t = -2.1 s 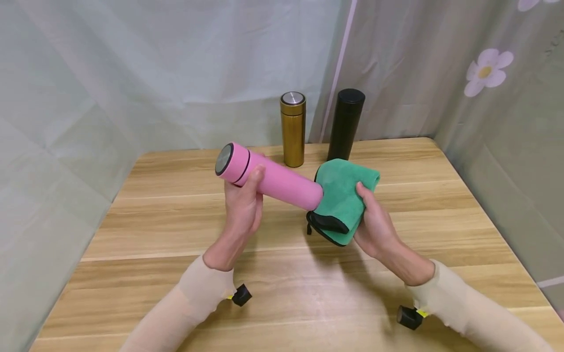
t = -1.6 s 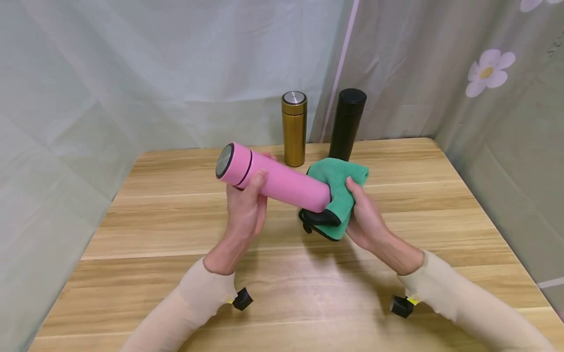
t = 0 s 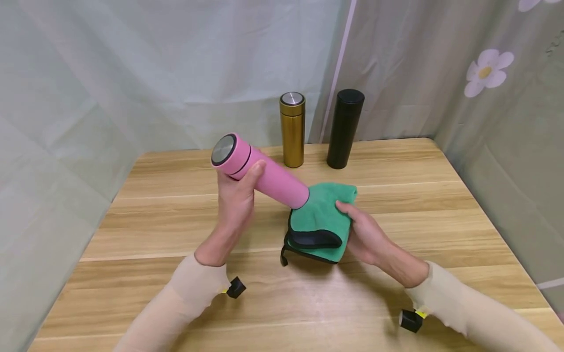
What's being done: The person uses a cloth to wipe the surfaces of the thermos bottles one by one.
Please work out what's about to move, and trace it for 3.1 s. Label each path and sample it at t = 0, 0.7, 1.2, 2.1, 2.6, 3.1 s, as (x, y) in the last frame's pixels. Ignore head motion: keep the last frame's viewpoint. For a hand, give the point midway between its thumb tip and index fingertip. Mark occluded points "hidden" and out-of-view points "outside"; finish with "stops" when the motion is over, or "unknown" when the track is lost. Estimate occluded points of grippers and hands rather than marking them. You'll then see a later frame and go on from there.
pink thermos bottle: (261, 172) (206, 158) (181, 152) (177, 157) (178, 156) hidden
green cloth with black trim: (319, 221) (348, 208) (358, 208) (363, 210) (365, 208) hidden
left hand: (245, 154) (190, 134) (165, 127) (158, 132) (162, 133) unknown
right hand: (322, 203) (354, 190) (365, 190) (371, 191) (375, 190) unknown

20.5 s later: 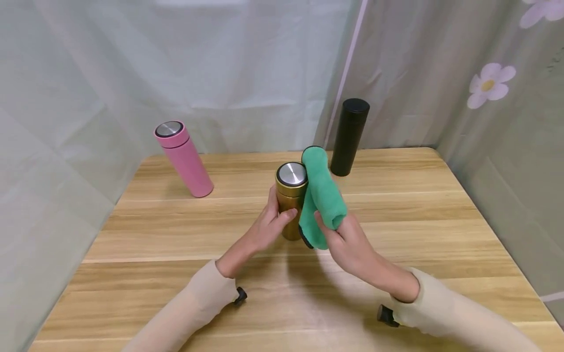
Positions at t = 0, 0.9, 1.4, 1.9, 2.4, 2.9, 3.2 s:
green cloth with black trim: (322, 198) (313, 210) (311, 219) (315, 223) (324, 213) (306, 215) hidden
left hand: (280, 194) (283, 193) (283, 195) (282, 196) (282, 177) (286, 179) unknown
right hand: (305, 198) (297, 208) (295, 219) (303, 233) (311, 209) (300, 225) unknown

